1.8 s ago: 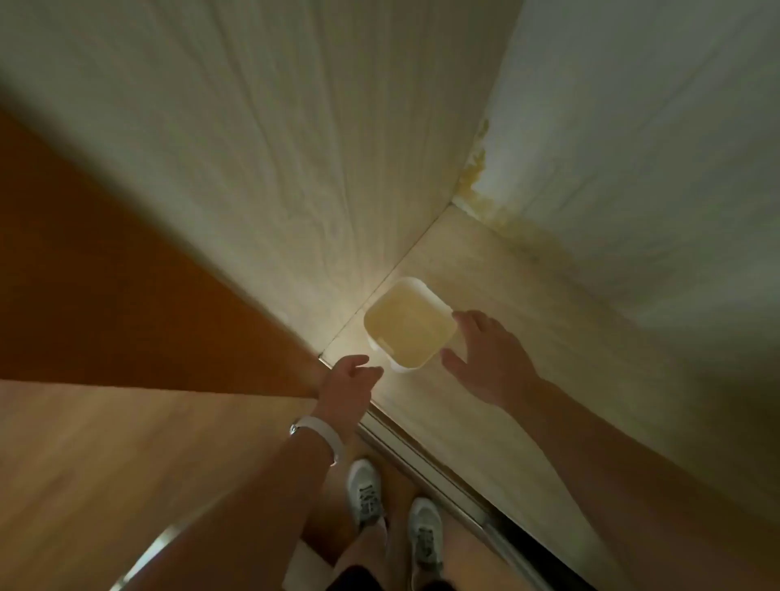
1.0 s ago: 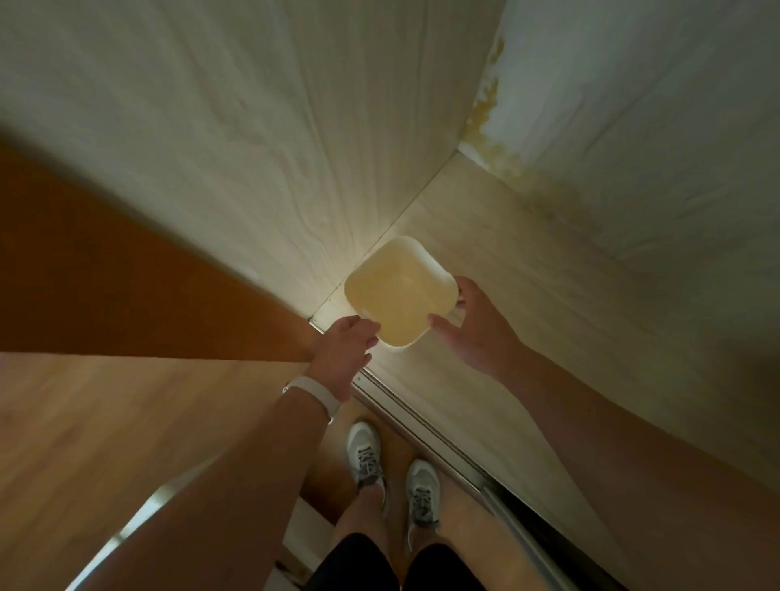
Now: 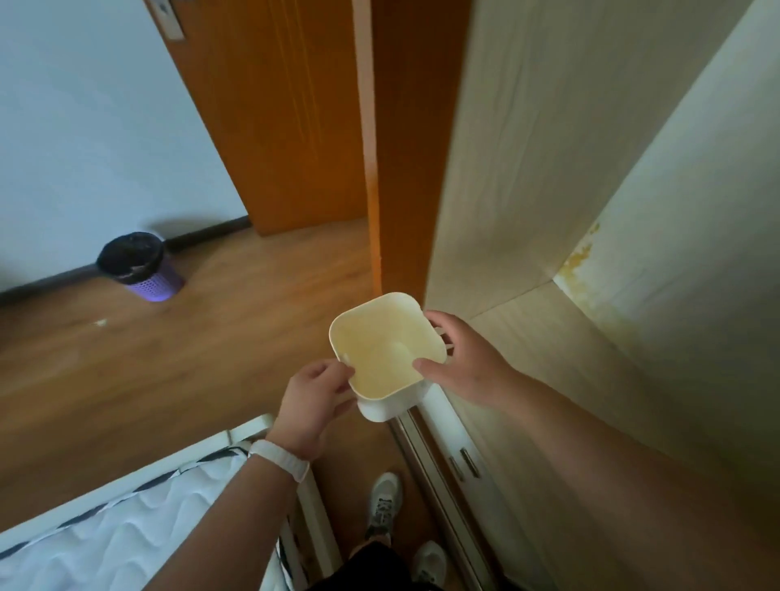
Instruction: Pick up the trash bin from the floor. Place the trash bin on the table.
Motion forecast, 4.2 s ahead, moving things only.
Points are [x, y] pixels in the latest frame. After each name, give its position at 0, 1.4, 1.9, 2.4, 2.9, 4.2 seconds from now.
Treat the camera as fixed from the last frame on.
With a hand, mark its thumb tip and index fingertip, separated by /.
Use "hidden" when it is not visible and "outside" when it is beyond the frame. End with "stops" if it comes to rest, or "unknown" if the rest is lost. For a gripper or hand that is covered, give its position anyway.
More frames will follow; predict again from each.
cream plastic trash bin: [388, 353] outside outside outside outside outside
left hand: [348, 369]/[356, 372] outside outside outside outside outside
right hand: [414, 359]/[421, 308] outside outside outside outside outside

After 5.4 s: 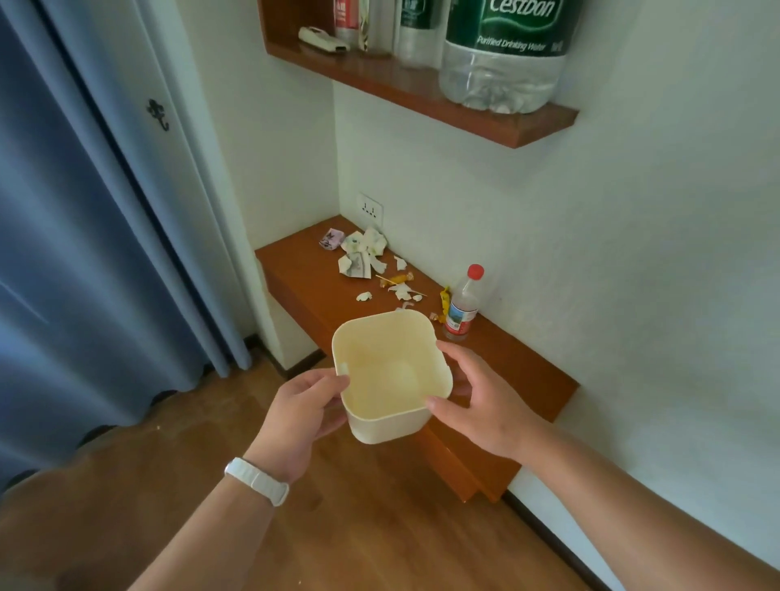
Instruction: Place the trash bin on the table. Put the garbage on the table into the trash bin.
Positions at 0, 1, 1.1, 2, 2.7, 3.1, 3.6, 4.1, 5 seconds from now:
cream plastic trash bin: [391, 372] [413, 283] [413, 282] [389, 267] [377, 264] [374, 260] [383, 257] [377, 263] [377, 265]
plastic bottle with red cap: [464, 303] [466, 301] [464, 303] [465, 279] [453, 241] [421, 268] [397, 293] [384, 298] [386, 302]
left hand: [344, 377]/[355, 373] [383, 279]/[384, 283] [383, 279]/[386, 281] [361, 262]/[364, 266] [355, 257]/[354, 261] [357, 255]/[356, 258] [368, 257]/[366, 257] [358, 260]/[354, 263] [358, 262]/[355, 265]
right hand: [423, 399]/[431, 341] [471, 268]/[476, 249] [469, 271]/[481, 247] [465, 249]/[480, 239] [453, 212]/[467, 208] [424, 238]/[431, 228] [405, 271]/[416, 256] [449, 307]/[451, 296] [438, 309]/[438, 307]

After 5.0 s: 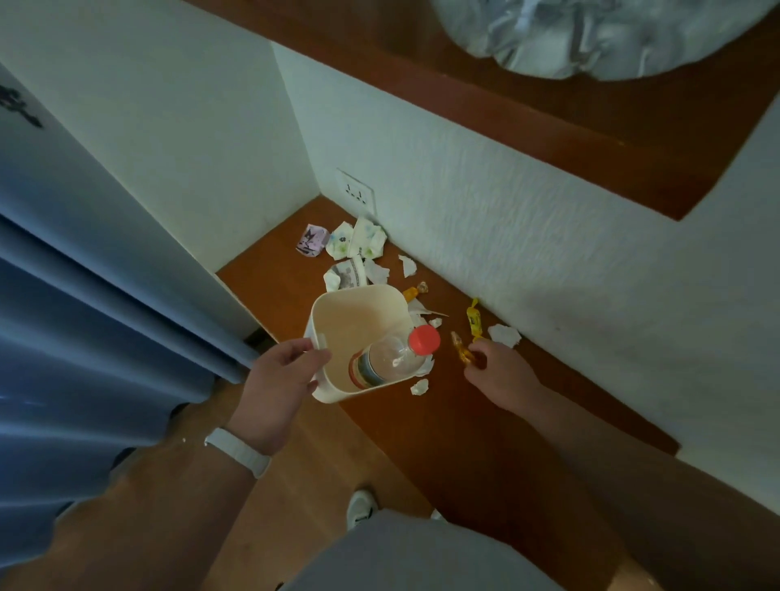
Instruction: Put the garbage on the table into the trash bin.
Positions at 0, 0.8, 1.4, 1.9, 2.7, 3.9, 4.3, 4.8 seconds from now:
cream plastic trash bin: [362, 341] [374, 340] [381, 337] [377, 345] [355, 342] [373, 314] [365, 318] [366, 315]
plastic bottle with red cap: [390, 358] [398, 365] [405, 360] [402, 366] [377, 369] [396, 332] [386, 336] [387, 336]
orange candy wrapper: [463, 350] [407, 335] [399, 332] [395, 339] [363, 342] [388, 305] [379, 311] hidden
white paper scrap: [505, 335] [500, 335] [498, 335] [491, 344] [355, 320] hidden hidden hidden
long yellow wrapper: [474, 318] [474, 318] [474, 318] [474, 318] [474, 318] [469, 313] [441, 292] [401, 287]
left hand: [329, 348]/[329, 343] [337, 345]/[342, 336] [341, 344]/[346, 336] [339, 353]/[342, 344] [317, 349]/[323, 342] [334, 322]/[341, 312] [327, 323]/[332, 315] [325, 321]/[330, 313]
right hand: [466, 365]/[465, 359] [413, 323]/[415, 316] [499, 357]/[502, 331] [496, 354]/[492, 355] [377, 312]/[371, 308] [465, 329]/[472, 309] [446, 304]/[445, 293] [402, 285]/[395, 274]

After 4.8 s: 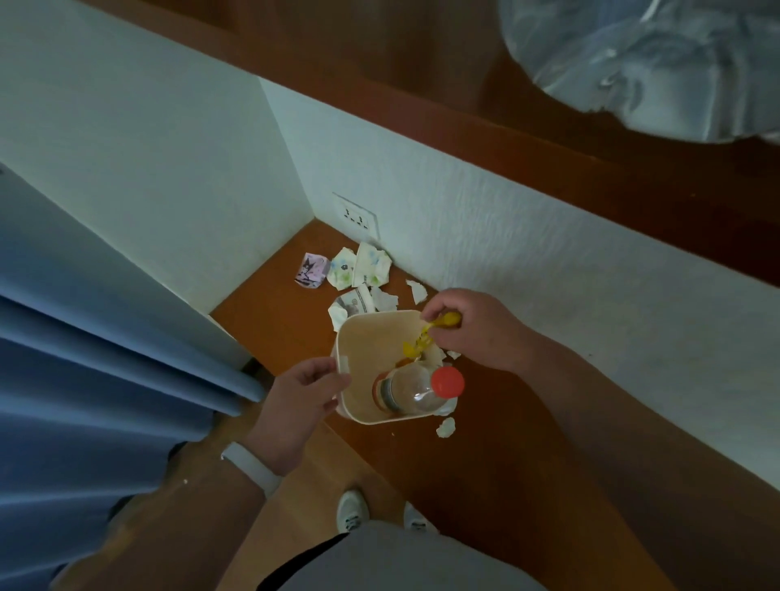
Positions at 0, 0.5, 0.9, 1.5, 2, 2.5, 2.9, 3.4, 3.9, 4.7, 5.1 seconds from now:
cream plastic trash bin: [390, 366] [365, 372] [360, 377] [368, 371] [373, 362] [361, 360] [356, 359] [350, 365] [367, 356] [341, 343] [321, 348]
plastic bottle with red cap: [416, 388] [392, 392] [390, 395] [395, 389] [400, 382] [387, 378] [383, 376] [377, 381] [394, 375] [366, 361] [348, 363]
long yellow wrapper: [429, 334] [404, 341] [396, 340] [404, 335] [400, 330] [396, 325] [390, 324] [383, 329] [406, 323] [375, 310] [354, 313]
white tissue scraps: [446, 420] [446, 420] [441, 417] [438, 348] [373, 325] hidden hidden hidden hidden hidden hidden
tiny white paper scrap: [455, 353] [455, 353] [455, 353] [455, 353] [455, 353] [455, 353] [455, 353] [455, 354] [448, 299] hidden hidden
left hand: [345, 377]/[349, 366] [324, 385]/[328, 375] [318, 395]/[323, 383] [323, 386]/[329, 376] [330, 374]/[336, 363] [319, 376]/[325, 366] [313, 378]/[320, 368] [308, 383]/[313, 373] [325, 369]/[331, 361] [299, 357]/[304, 348] [281, 365]/[287, 356]
right hand: [429, 331]/[420, 319] [441, 352]/[436, 341] [443, 438]/[435, 412] [443, 364]/[445, 351] [384, 342]/[377, 323] [429, 324]/[425, 311] [455, 363]/[461, 335] [455, 354]/[456, 353] [442, 302]/[443, 299] [420, 316]/[421, 308] [429, 363]/[426, 346]

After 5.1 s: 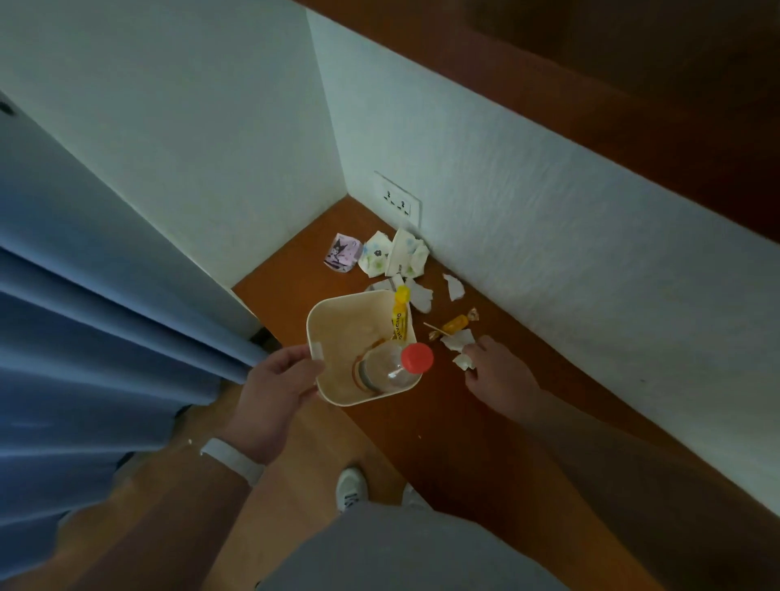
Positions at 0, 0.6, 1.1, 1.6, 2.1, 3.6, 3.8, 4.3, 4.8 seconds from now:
cream plastic trash bin: [362, 347] [344, 351] [354, 346] [341, 343] [332, 342] [345, 342] [342, 340] [339, 331] [342, 337]
plastic bottle with red cap: [390, 367] [372, 372] [379, 369] [366, 365] [359, 362] [370, 364] [366, 363] [365, 348] [371, 355]
long yellow wrapper: [400, 313] [383, 317] [395, 315] [379, 309] [369, 308] [386, 309] [348, 328] [326, 337] [329, 343]
small crumpled white paper: [463, 362] [468, 362] [419, 309] [413, 345] [410, 366] stops
thin wooden stick: [446, 334] [446, 334] [446, 334] [447, 335] [447, 335] [409, 262] [396, 276] hidden hidden
flat white paper piece: [458, 340] [458, 340] [458, 340] [458, 340] [458, 340] [458, 340] [458, 340] [458, 340] [449, 363]
left hand: [319, 363]/[325, 353] [299, 366]/[306, 357] [307, 359]/[313, 349] [293, 357]/[300, 347] [287, 358]/[295, 348] [300, 353]/[307, 344] [297, 355]/[305, 346] [295, 347]/[300, 338] [299, 352]/[306, 343]
right hand: [465, 367]/[463, 348] [469, 364]/[465, 359] [431, 315]/[422, 306] [411, 325]/[402, 312] [470, 348]/[470, 339] [390, 293]/[390, 294] [375, 296]/[376, 289] [406, 292]/[404, 285] [453, 375]/[452, 355]

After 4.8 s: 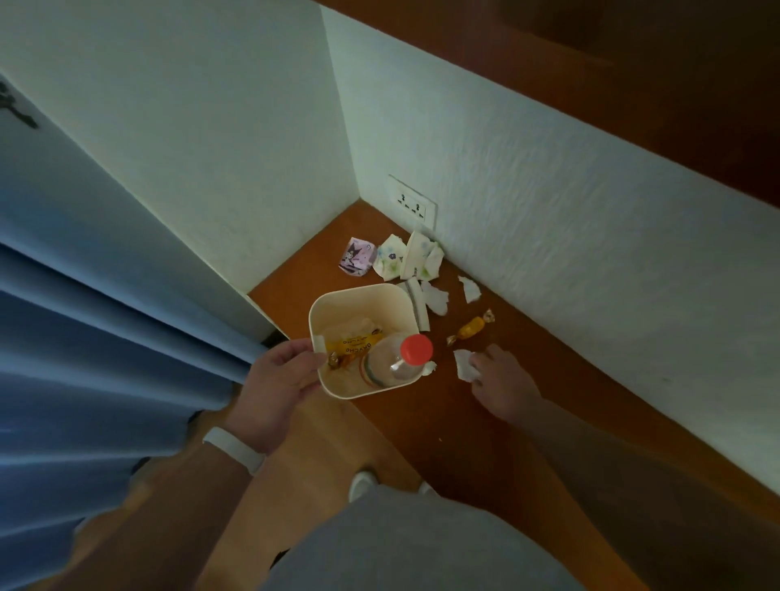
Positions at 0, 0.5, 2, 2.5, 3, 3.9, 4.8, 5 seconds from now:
cream plastic trash bin: [364, 341] [371, 349] [331, 328] [323, 313] [317, 304] [307, 290] [311, 306] [306, 313]
plastic bottle with red cap: [394, 359] [398, 371] [357, 345] [346, 333] [337, 327] [331, 310] [337, 327] [333, 332]
long yellow wrapper: [351, 347] [356, 355] [314, 337] [304, 318] [297, 307] [288, 296] [292, 312] [285, 318]
small crumpled white paper: [429, 368] hidden [425, 369] [398, 285] hidden hidden hidden hidden
flat white paper piece: [467, 366] [455, 333] [324, 315] [310, 298] [297, 288] [293, 271] [293, 291] [285, 298]
orange candy wrapper: [472, 328] [472, 328] [472, 328] [472, 328] [472, 328] [463, 342] [351, 259] [315, 308]
left hand: [322, 358]/[328, 348] [326, 365]/[331, 355] [287, 342]/[295, 334] [281, 321]/[290, 312] [276, 309]/[284, 300] [263, 298]/[271, 290] [267, 320]/[275, 310] [263, 328]/[271, 320]
right hand: [472, 377]/[470, 357] [463, 338]/[458, 330] [421, 368]/[421, 360] [382, 289]/[390, 278] [348, 279]/[349, 267] [459, 346]/[453, 329] [337, 264]/[336, 255] [342, 278]/[339, 271]

